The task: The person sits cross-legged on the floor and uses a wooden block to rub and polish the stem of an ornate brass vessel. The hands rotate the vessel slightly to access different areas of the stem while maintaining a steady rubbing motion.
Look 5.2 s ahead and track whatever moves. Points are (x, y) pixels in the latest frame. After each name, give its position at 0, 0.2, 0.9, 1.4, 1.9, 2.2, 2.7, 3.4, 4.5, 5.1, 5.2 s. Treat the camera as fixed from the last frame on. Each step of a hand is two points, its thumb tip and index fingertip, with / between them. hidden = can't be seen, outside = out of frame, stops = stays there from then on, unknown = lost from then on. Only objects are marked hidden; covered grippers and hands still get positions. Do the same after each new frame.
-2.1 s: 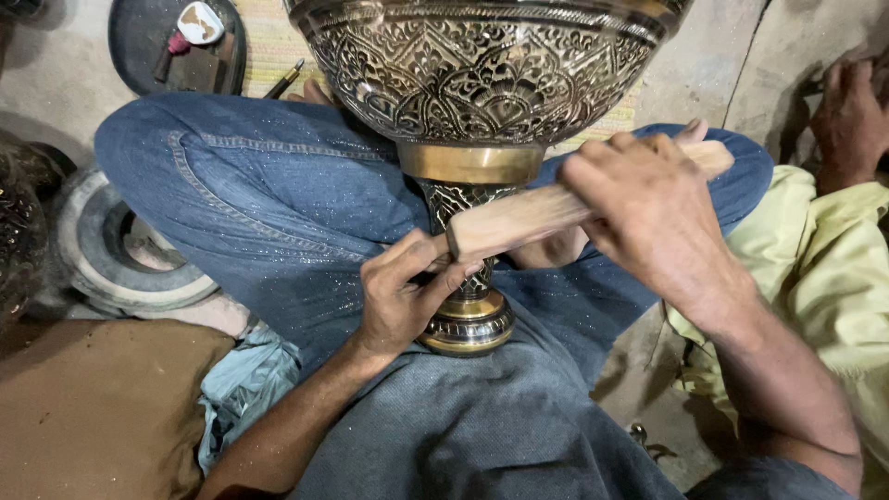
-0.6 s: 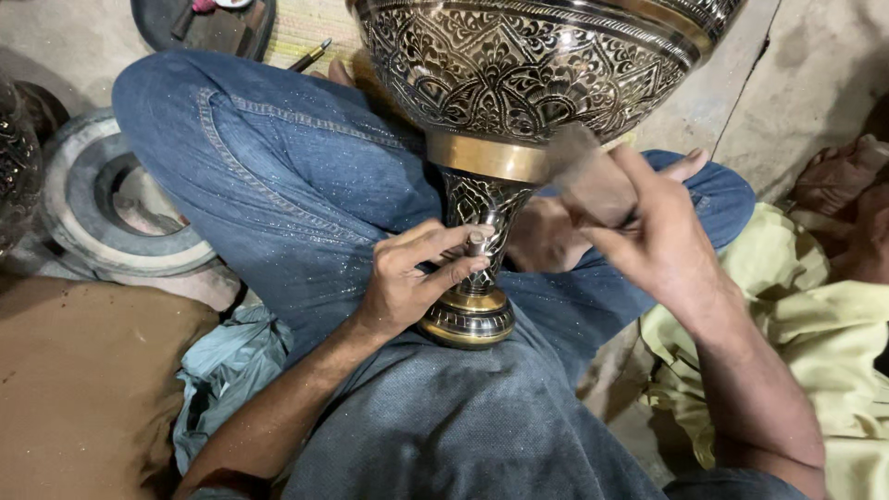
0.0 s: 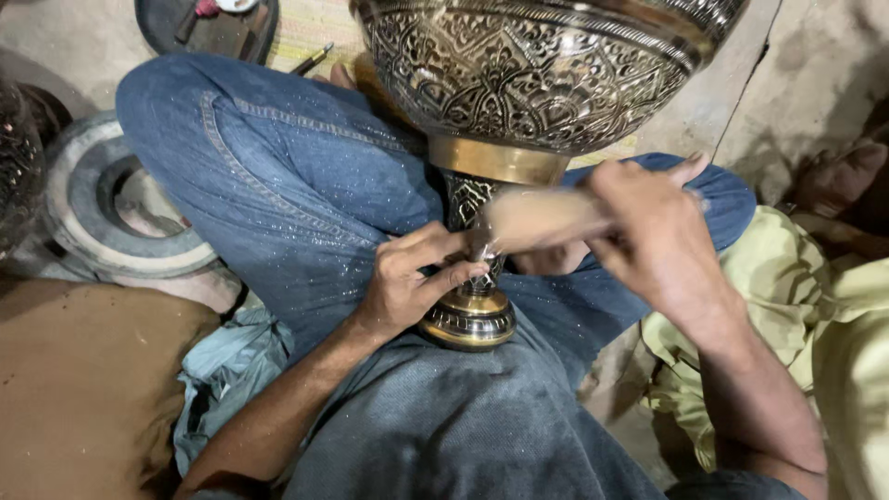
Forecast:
wooden block: (576, 215) (583, 219) (600, 193) (597, 211) (581, 214) (592, 217) (576, 215) (558, 207) (557, 141) (618, 200) (561, 182)
small metal chisel: (476, 253) (472, 250) (458, 239) hidden hidden hidden hidden (461, 249) (464, 230) stops
left hand: (478, 269)/(479, 238) (479, 269)/(477, 241) (470, 265)/(467, 233) (468, 266)/(463, 236) (469, 264)/(465, 231) (473, 265)/(468, 232) (471, 264)/(466, 229) (466, 264)/(468, 233) (477, 246)/(466, 224) stops
right hand: (590, 236)/(597, 197) (595, 237)/(594, 200) (600, 196)/(603, 178) (611, 215)/(601, 196) (599, 228)/(583, 184) (608, 223)/(598, 200) (602, 214)/(591, 196) (580, 245)/(593, 202) (591, 195)/(609, 157) (610, 197)/(607, 181) (612, 212)/(609, 185)

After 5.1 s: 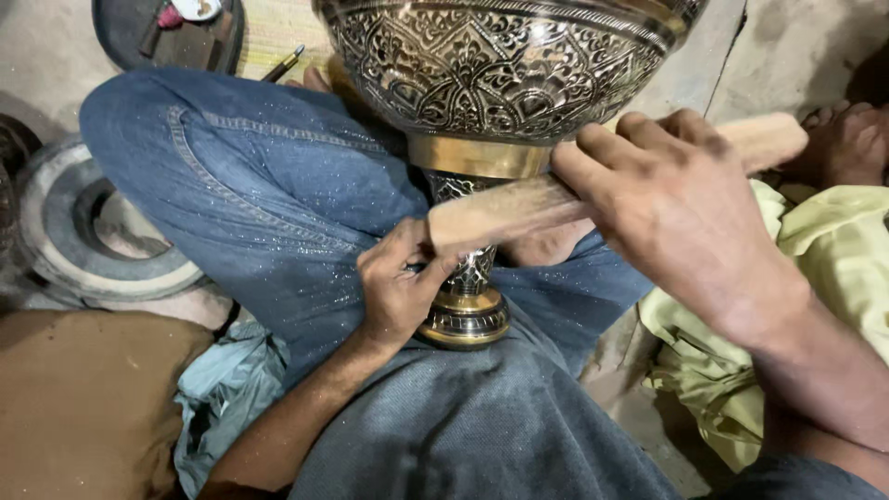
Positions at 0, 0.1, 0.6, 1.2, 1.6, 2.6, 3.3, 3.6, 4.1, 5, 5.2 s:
wooden block: (597, 187) (538, 174) (585, 193) (539, 180) (536, 182) (567, 209) (564, 207) (566, 212) (551, 198) (567, 208) (571, 222)
left hand: (458, 245)/(444, 226) (461, 245)/(448, 224) (464, 247)/(451, 225) (464, 250)/(457, 223) (465, 251)/(456, 227) (466, 253)/(458, 223) (468, 258)/(460, 238) (464, 258)/(457, 231) (463, 261)/(462, 225) (465, 263)/(462, 237) (463, 265)/(462, 226)
right hand: (589, 184)/(584, 169) (593, 199)/(587, 172) (607, 179)/(597, 168) (589, 198)/(594, 182) (579, 194)/(584, 181) (594, 223)/(581, 179) (586, 214)/(581, 185) (594, 218)/(587, 197) (574, 231)/(586, 183) (582, 203)/(592, 185) (590, 218)/(587, 209)

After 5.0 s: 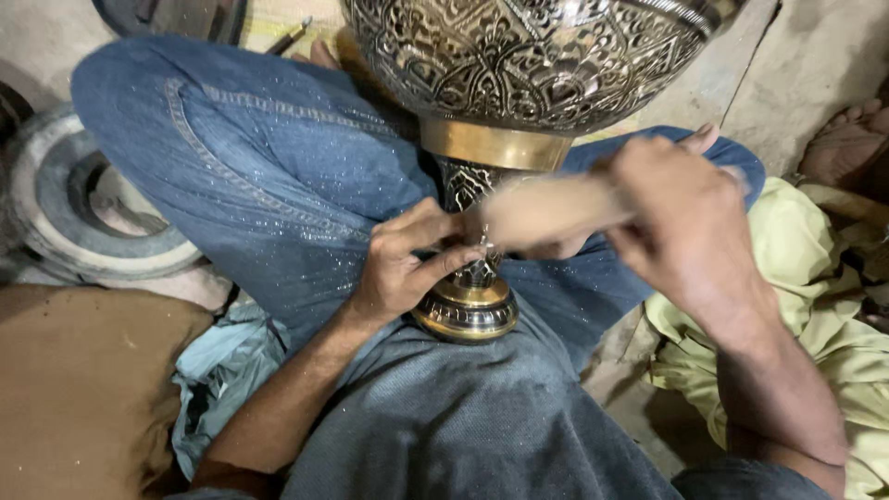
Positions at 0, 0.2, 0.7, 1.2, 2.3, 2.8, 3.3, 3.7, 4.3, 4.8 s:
wooden block: (583, 204) (586, 219) (564, 219) (810, 13) (758, 213) (586, 221) (601, 226) (593, 245) (589, 232) (584, 249)
ornate engraved brass vessel: (511, 97) (510, 101) (501, 102) (517, 79) (515, 87) (507, 106) (508, 113) (506, 118) stops
small metal chisel: hidden hidden (462, 246) outside (392, 225) (445, 251) (476, 263) (480, 262) (486, 261) hidden
left hand: (475, 256)/(473, 230) (473, 258)/(474, 219) (469, 259)/(464, 231) outside (431, 215)/(427, 183) (469, 264)/(466, 230) (485, 276)/(475, 243) (479, 281)/(486, 241) (472, 284)/(475, 248) (470, 284)/(474, 256)
right hand: (599, 200)/(612, 182) (606, 215)/(604, 207) (589, 235)/(598, 195) (710, 43)/(759, 4) (660, 180)/(699, 167) (588, 247)/(613, 185) (593, 248)/(602, 185) (602, 256)/(608, 215) (598, 264)/(624, 205) (595, 275)/(607, 225)

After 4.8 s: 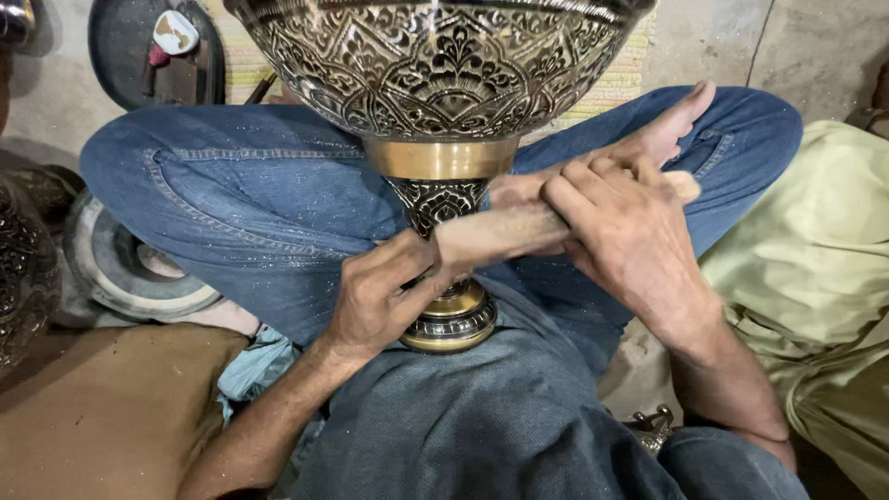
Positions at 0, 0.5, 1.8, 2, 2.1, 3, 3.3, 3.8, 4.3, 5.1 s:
wooden block: (549, 222) (545, 229) (553, 230) (552, 237) (544, 225) (543, 190) (568, 175) (561, 169) (541, 207) (550, 189)
small metal chisel: hidden hidden (465, 252) (461, 251) (459, 251) (439, 249) stops
left hand: (447, 274)/(445, 246) (446, 271)/(442, 252) (448, 273)/(458, 245) (448, 272)/(456, 253) (448, 275)/(456, 254) (443, 269)/(438, 228) (440, 267)/(436, 229) (438, 271)/(436, 230) (438, 265)/(440, 231) (438, 265)/(443, 228)
right hand: (571, 246)/(561, 194) (559, 240)/(553, 204) (571, 235)/(563, 198) (572, 233)/(565, 201) (565, 242)/(562, 195) (568, 191)/(561, 143) (563, 209)/(568, 167) (552, 225)/(567, 156) (565, 218)/(558, 181) (549, 224)/(546, 163)

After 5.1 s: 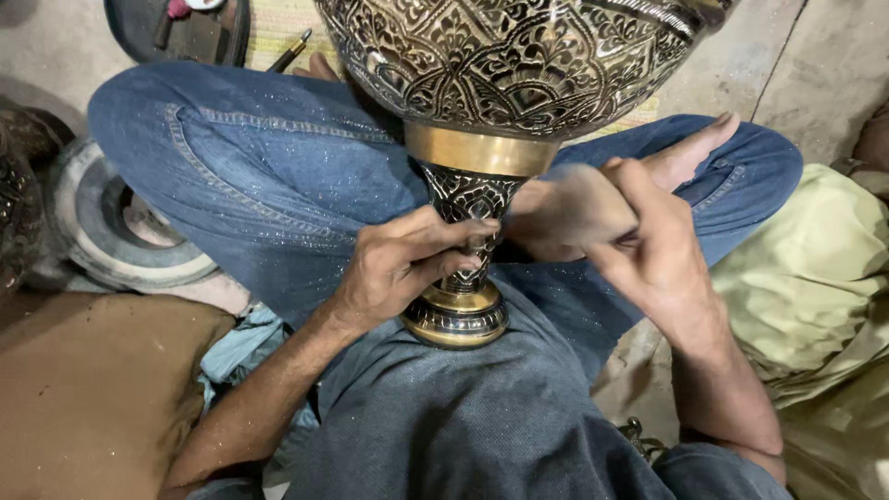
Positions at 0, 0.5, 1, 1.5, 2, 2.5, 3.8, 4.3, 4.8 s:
wooden block: (590, 206) (575, 204) (712, 116) (617, 169) (598, 157) (561, 194) (562, 203) (738, 113) (557, 183)
small metal chisel: (472, 243) (438, 231) (463, 227) (466, 226) (467, 225) (465, 235) hidden (455, 222) (452, 225)
left hand: (467, 266)/(477, 230) (457, 249)/(458, 211) (463, 258)/(466, 216) (460, 256)/(463, 218) (461, 257)/(467, 217) (461, 257)/(468, 220) (459, 252)/(467, 219) (457, 247)/(463, 207) (445, 244)/(444, 215)
right hand: (584, 239)/(591, 180) (588, 219)/(591, 165) (595, 178)/(594, 173) (589, 214)/(586, 188) (577, 215)/(586, 170) (584, 221)/(596, 178) (591, 218)/(588, 179) (595, 161)/(602, 156) (583, 226)/(598, 169)

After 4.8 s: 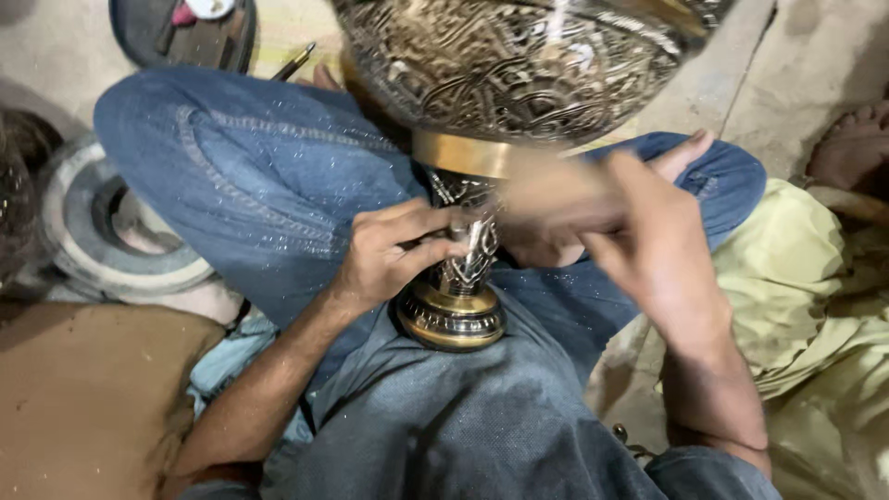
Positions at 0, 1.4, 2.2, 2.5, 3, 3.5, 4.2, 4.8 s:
wooden block: (563, 192) (587, 134) (587, 200) (570, 178) (553, 175) (572, 207) (570, 215) (570, 219)
small metal chisel: (458, 229) (460, 207) (473, 214) (477, 217) (477, 217) hidden hidden hidden
left hand: (451, 248)/(451, 219) (472, 229)/(459, 200) (473, 236)/(458, 213) (478, 239)/(468, 205) (476, 240)/(468, 214) (481, 241)/(476, 206) (483, 245)/(478, 211) (483, 245)/(476, 216)
right hand: (586, 233)/(603, 180) (605, 200)/(632, 152) (600, 205)/(612, 179) (587, 216)/(608, 176) (581, 229)/(599, 167) (585, 227)/(597, 171) (580, 229)/(596, 191) (580, 229)/(599, 207)

